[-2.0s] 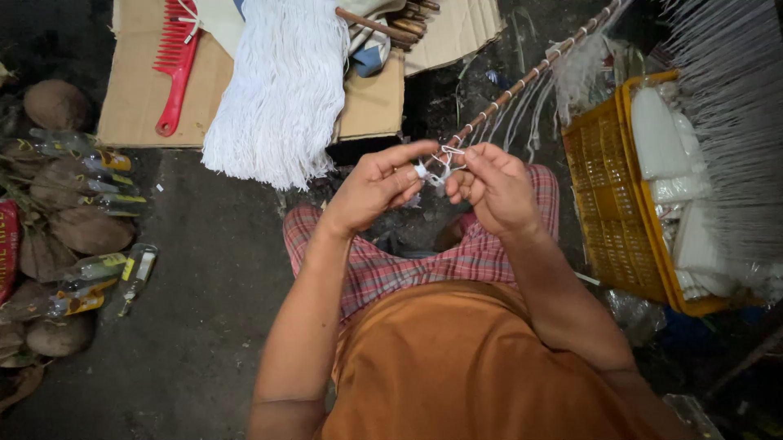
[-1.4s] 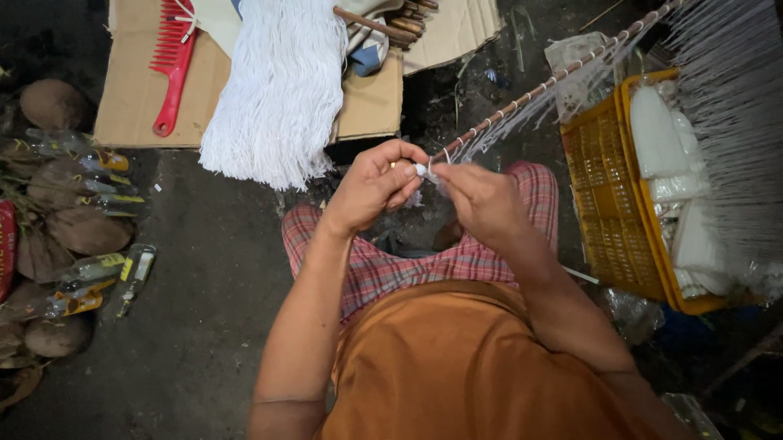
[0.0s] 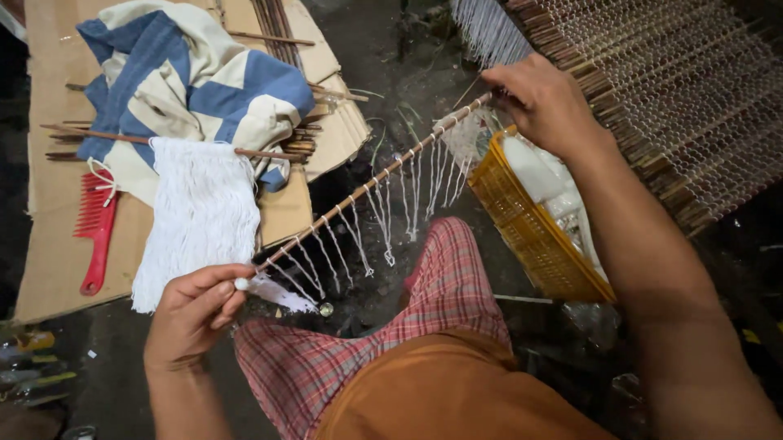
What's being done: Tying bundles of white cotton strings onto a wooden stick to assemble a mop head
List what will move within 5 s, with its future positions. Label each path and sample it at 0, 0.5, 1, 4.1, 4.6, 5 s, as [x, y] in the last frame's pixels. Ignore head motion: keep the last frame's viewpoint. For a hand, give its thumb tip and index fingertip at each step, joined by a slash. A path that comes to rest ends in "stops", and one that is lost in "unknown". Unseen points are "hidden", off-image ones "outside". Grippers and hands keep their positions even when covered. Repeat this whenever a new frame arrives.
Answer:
wooden stick with tied white strings: [373, 182] [376, 192] [366, 199] hidden outside [754, 201]
small knotted bundle of white strings: [272, 291] [269, 295] [265, 298] [352, 316] stops
left hand: [231, 288]/[251, 270] [229, 293]/[250, 277] [221, 297]/[242, 279] [332, 312]/[330, 318] stops
right hand: [500, 101]/[484, 74] [485, 123]/[472, 90] [473, 126]/[471, 123] unknown

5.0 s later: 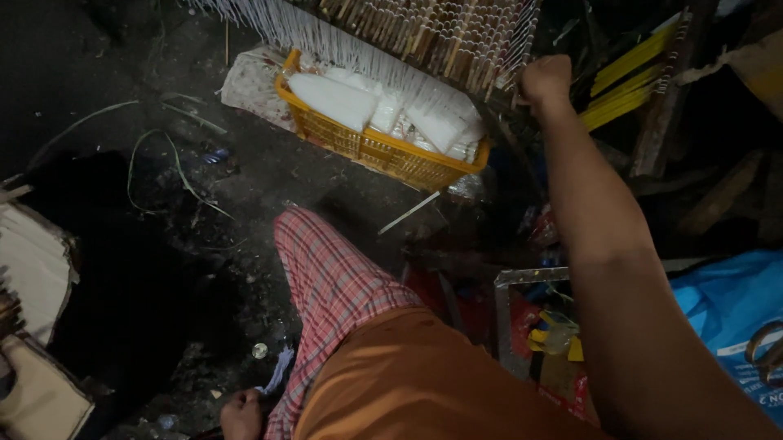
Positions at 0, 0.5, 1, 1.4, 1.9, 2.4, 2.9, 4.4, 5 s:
light brown pointed wooden stick: hidden hidden hidden outside [23, 322] [202, 288] [251, 381] [142, 250] [149, 334]
small knotted bundle of white strings: [280, 368] [280, 370] [220, 414] outside outside [186, 439] outside [168, 317] [177, 297]
left hand: [253, 388]/[257, 394] [253, 387]/[257, 393] outside/[218, 438] outside outside outside outside [154, 384]/[144, 366] outside
right hand: [533, 74]/[543, 71] [516, 67]/[518, 70] [316, 99]/[319, 74] [15, 287]/[0, 280] [80, 303]/[75, 295] [336, 277]/[341, 276] [365, 278]/[362, 271] [179, 338]/[172, 331] [189, 193]/[182, 206]

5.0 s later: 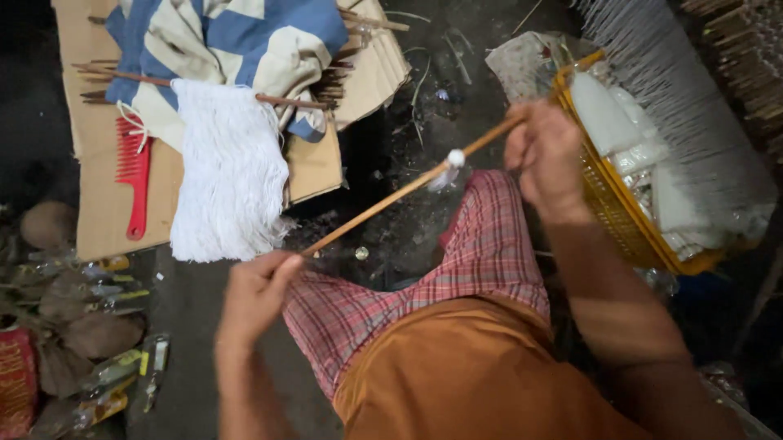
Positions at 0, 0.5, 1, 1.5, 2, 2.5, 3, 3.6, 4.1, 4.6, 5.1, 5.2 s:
light brown pointed wooden stick: [428, 177] [384, 194] [370, 202] [370, 208] [372, 208] [370, 208] [370, 210] [363, 209] [364, 210] [362, 212] [356, 216] [356, 217]
small knotted bundle of white strings: [449, 169] [423, 191] [407, 195] [401, 199] [396, 207] [395, 203] [401, 207] [389, 210] [387, 202] [381, 205] [389, 207] [392, 208]
left hand: [299, 257]/[305, 262] [398, 197]/[377, 212] [397, 194]/[357, 222] [399, 196]/[362, 222] [393, 199]/[366, 225] [385, 201]/[364, 224] [388, 201]/[366, 223] [380, 198]/[360, 223] [385, 200]/[360, 225] stops
right hand: [533, 105]/[512, 111] [467, 141]/[465, 126] [417, 194]/[413, 189] [413, 197]/[410, 192] [411, 195]/[414, 191] [405, 201]/[406, 191] [432, 177]/[430, 176] [405, 197]/[403, 193] [415, 183]/[412, 188] [416, 188]/[413, 188] [435, 177]/[431, 182] [441, 171]/[435, 176]

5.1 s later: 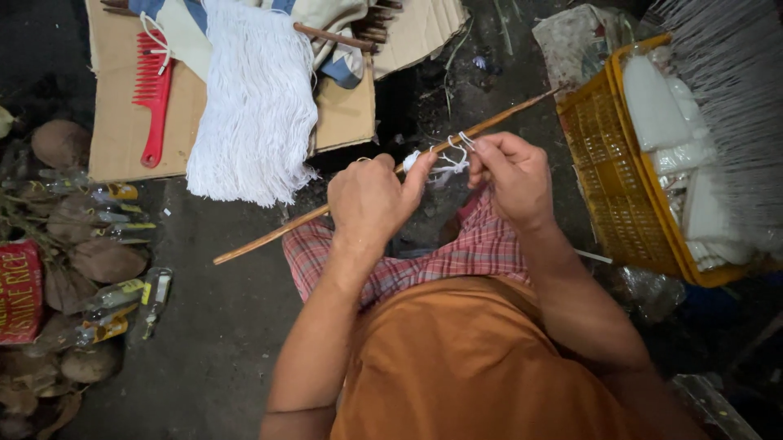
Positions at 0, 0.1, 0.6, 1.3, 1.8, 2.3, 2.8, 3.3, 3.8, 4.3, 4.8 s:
light brown pointed wooden stick: [394, 171] [394, 172] [404, 171] [398, 174] [362, 137] [377, 159] [380, 168] [410, 154] [416, 145] stops
small knotted bundle of white strings: [428, 167] [431, 168] [439, 169] [402, 171] [387, 166] [389, 165] [391, 159] [411, 173] [403, 171] [406, 174] [400, 176]
left hand: [431, 159]/[390, 182] [430, 160]/[389, 182] [442, 163]/[399, 185] [417, 168]/[389, 184] [381, 131]/[353, 159] [395, 150]/[375, 169] [403, 158]/[381, 174] [399, 161]/[372, 185] [393, 158]/[375, 187] [402, 163]/[374, 189] [401, 162]/[373, 189]
right hand: [480, 143]/[475, 148] [489, 137]/[480, 142] [507, 156]/[493, 157] [535, 141]/[525, 144] [484, 169]/[482, 179] [464, 143]/[467, 114] [464, 143]/[464, 119] [460, 122]/[460, 138] [425, 160]/[418, 153] [434, 152]/[428, 159] [436, 153]/[434, 151]

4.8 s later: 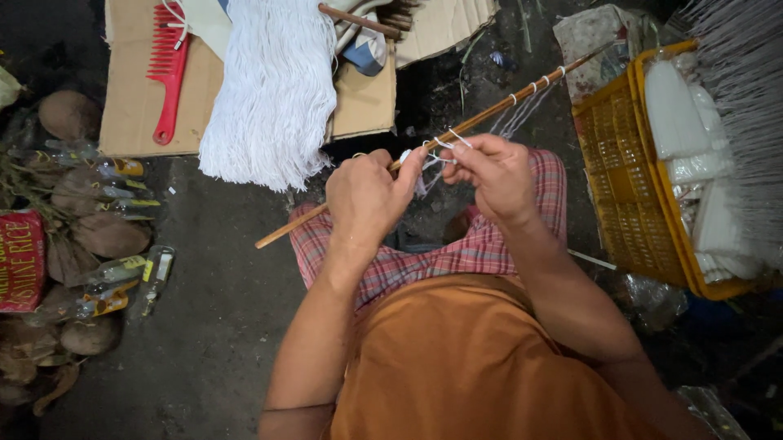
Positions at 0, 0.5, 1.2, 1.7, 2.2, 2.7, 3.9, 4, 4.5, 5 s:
light brown pointed wooden stick: [438, 141] [439, 143] [433, 150] [467, 146] [459, 144] [425, 122] [430, 144] [428, 146] [430, 131] [456, 137]
small knotted bundle of white strings: [418, 169] [421, 173] [416, 176] [428, 184] [430, 177] [390, 189] [411, 180] [413, 183] [410, 185] [426, 182]
left hand: [422, 154]/[390, 180] [425, 157]/[392, 179] [426, 158]/[390, 182] [430, 163]/[400, 186] [423, 165]/[400, 178] [396, 143]/[398, 140] [410, 157]/[407, 160] [410, 157]/[407, 160] [409, 144]/[404, 151] [420, 158]/[417, 154]
right hand: [457, 147]/[455, 145] [447, 154]/[446, 151] [467, 146]/[463, 144] [496, 156]/[490, 163] [525, 144]/[516, 142] [487, 169]/[483, 177] [460, 155]/[457, 126] [462, 151]/[462, 123] [452, 197]/[456, 198] [448, 135]/[441, 148]

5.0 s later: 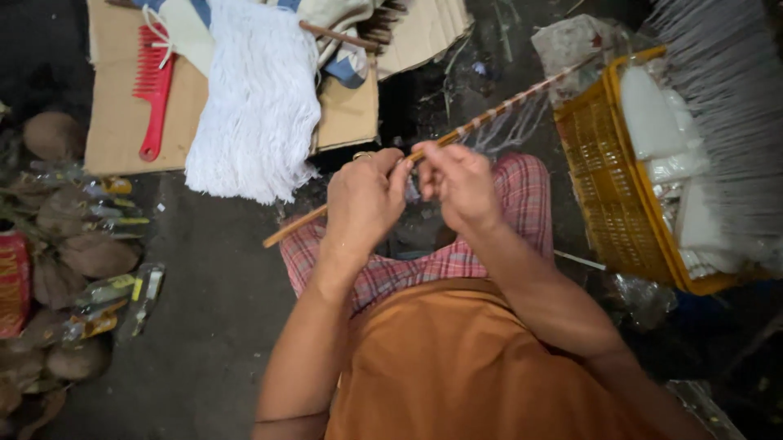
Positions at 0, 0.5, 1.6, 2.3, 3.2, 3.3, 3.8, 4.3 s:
light brown pointed wooden stick: [438, 143] [474, 121] [470, 128] [461, 109] [473, 118] stops
small knotted bundle of white strings: [411, 187] [402, 177] [403, 189] [372, 165] [399, 187] [398, 187] [402, 181] [403, 182]
left hand: [404, 164]/[401, 160] [393, 167]/[380, 186] [398, 173]/[378, 192] [388, 160]/[361, 185] [388, 164]/[378, 187] [387, 164]/[376, 188] [398, 168]/[374, 190] [395, 170]/[372, 191]
right hand: [431, 141]/[425, 153] [411, 173]/[408, 166] [415, 181]/[405, 177] [443, 220]/[445, 218] [409, 175]/[410, 172] [416, 167]/[415, 167] [419, 163]/[416, 169] [427, 162]/[427, 165]

